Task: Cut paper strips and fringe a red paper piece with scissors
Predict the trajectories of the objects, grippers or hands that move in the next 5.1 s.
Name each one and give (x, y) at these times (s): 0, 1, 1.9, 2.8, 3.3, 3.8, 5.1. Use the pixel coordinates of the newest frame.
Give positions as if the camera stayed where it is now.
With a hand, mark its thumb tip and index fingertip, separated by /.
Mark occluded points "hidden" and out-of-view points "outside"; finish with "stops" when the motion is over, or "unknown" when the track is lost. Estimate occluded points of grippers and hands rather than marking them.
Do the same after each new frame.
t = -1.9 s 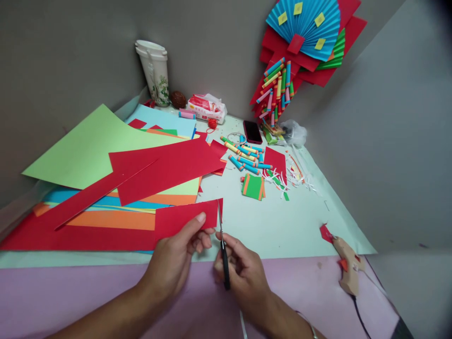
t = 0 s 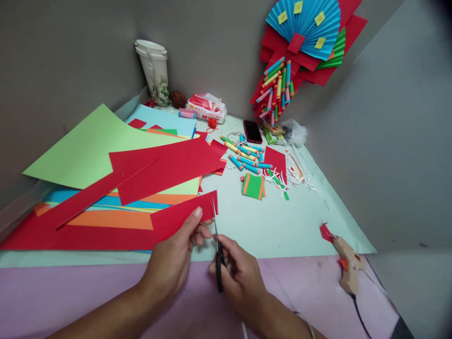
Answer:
small red paper rectangle: (184, 216) (188, 219) (189, 220) (190, 215) (189, 214) (191, 212) (184, 204)
black-handled scissors: (218, 251) (221, 249) (223, 248) (225, 247) (226, 248) (226, 246) (216, 248)
left hand: (202, 209)/(206, 225) (208, 212)/(210, 229) (207, 213)/(211, 230) (204, 210)/(203, 241) (201, 209)/(198, 238) (204, 208)/(198, 228) (197, 202)/(199, 208)
right hand: (214, 266)/(211, 241) (218, 264)/(215, 238) (220, 261)/(215, 235) (217, 258)/(213, 236) (217, 259)/(213, 235) (219, 256)/(213, 237) (217, 270)/(213, 238)

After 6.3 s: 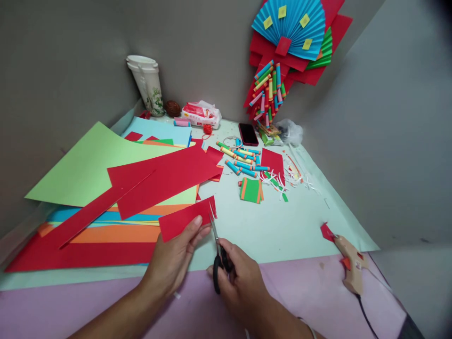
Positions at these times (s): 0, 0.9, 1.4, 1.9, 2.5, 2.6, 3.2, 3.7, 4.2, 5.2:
small red paper rectangle: (188, 217) (188, 218) (193, 221) (195, 223) (196, 224) (196, 224) (192, 225) (189, 226) (189, 225) (185, 223)
left hand: (205, 217)/(198, 216) (206, 218)/(199, 218) (209, 220)/(205, 218) (211, 221)/(207, 220) (212, 222)/(207, 221) (211, 222)/(209, 222) (209, 224)/(210, 241) (204, 223)/(202, 249) (203, 223)/(200, 250) (202, 218)/(208, 240)
right hand: (221, 269)/(213, 245) (224, 269)/(216, 245) (226, 268)/(216, 247) (224, 265)/(218, 245) (229, 265)/(220, 242) (229, 264)/(220, 241) (226, 265)/(217, 243) (223, 268)/(214, 244) (218, 269)/(213, 246) (220, 275)/(214, 248)

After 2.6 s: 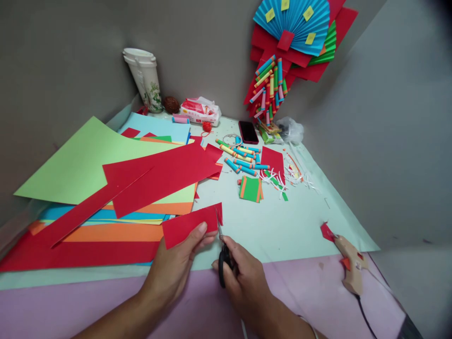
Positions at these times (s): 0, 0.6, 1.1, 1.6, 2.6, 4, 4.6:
small red paper rectangle: (193, 223) (189, 225) (186, 225) stops
black-handled scissors: (223, 249) (222, 251) (222, 254) (222, 255) (219, 258) (220, 258) (220, 255)
left hand: (209, 222)/(206, 221) (207, 224)/(207, 241) (201, 222)/(199, 249) (200, 222)/(197, 250) (199, 217)/(205, 240) stops
right hand: (227, 265)/(218, 241) (223, 265)/(215, 243) (220, 268)/(212, 244) (215, 270)/(211, 246) (218, 276)/(211, 248) (222, 275)/(214, 247) (222, 271)/(213, 245)

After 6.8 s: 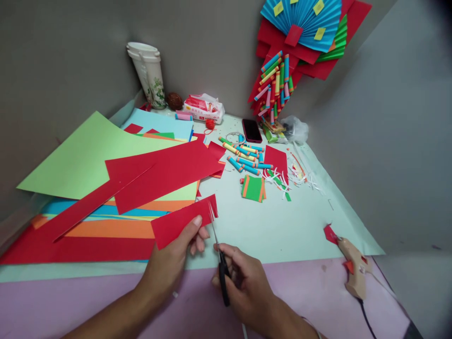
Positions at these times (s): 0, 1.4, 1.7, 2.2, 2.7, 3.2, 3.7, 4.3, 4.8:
small red paper rectangle: (184, 220) (185, 220) (185, 220) (189, 223) (192, 225) (194, 228) (194, 226) (192, 225) (183, 220)
left hand: (201, 215)/(207, 238) (202, 215)/(208, 238) (204, 215)/(208, 238) (205, 218)/(210, 240) (207, 221)/(213, 244) (209, 223)/(214, 246) (207, 224)/(212, 249) (207, 224)/(201, 252) (198, 217)/(204, 241)
right hand: (217, 278)/(213, 249) (223, 274)/(214, 247) (222, 272)/(214, 247) (223, 271)/(216, 244) (225, 270)/(217, 243) (222, 267)/(217, 244) (224, 266)/(215, 246) (224, 267)/(218, 241) (216, 274)/(213, 248)

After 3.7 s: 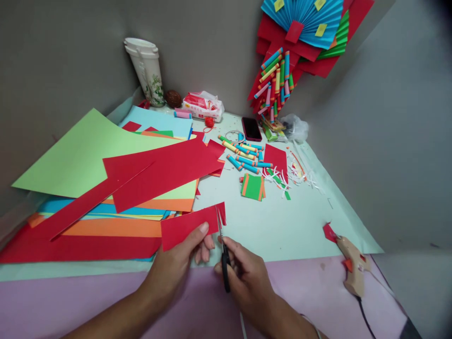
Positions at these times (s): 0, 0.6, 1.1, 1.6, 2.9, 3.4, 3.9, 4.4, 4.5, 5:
small red paper rectangle: (193, 225) (190, 224) (182, 219) (179, 217) (185, 220) (189, 222) (189, 221) (192, 226) stops
left hand: (206, 223)/(211, 248) (206, 223)/(200, 250) (197, 216)/(203, 239) (197, 214)/(204, 236) (201, 216)/(208, 239) (204, 218)/(210, 241) (205, 217)/(211, 241) (209, 220)/(214, 243) (209, 220)/(214, 244) (208, 220)/(211, 247)
right hand: (223, 264)/(214, 245) (223, 266)/(217, 239) (215, 273)/(212, 246) (216, 277)/(210, 248) (220, 272)/(214, 245) (219, 270)/(214, 244) (222, 268)/(215, 242) stops

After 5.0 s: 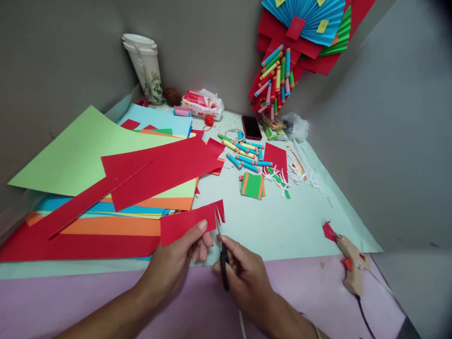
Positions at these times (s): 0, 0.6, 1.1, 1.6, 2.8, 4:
small red paper rectangle: (191, 222) (193, 223) (191, 223) (176, 215) (185, 220) (189, 223)
black-handled scissors: (223, 250) (224, 251) (224, 252) (218, 259) (220, 256) (221, 253)
left hand: (207, 219)/(210, 246) (208, 221)/(210, 248) (207, 222)/(203, 248) (193, 213)/(203, 234) (202, 214)/(208, 236) (206, 218)/(211, 241)
right hand: (221, 265)/(215, 239) (224, 263)/(216, 240) (222, 264)/(216, 238) (216, 277)/(208, 249) (220, 274)/(213, 245) (223, 268)/(214, 241)

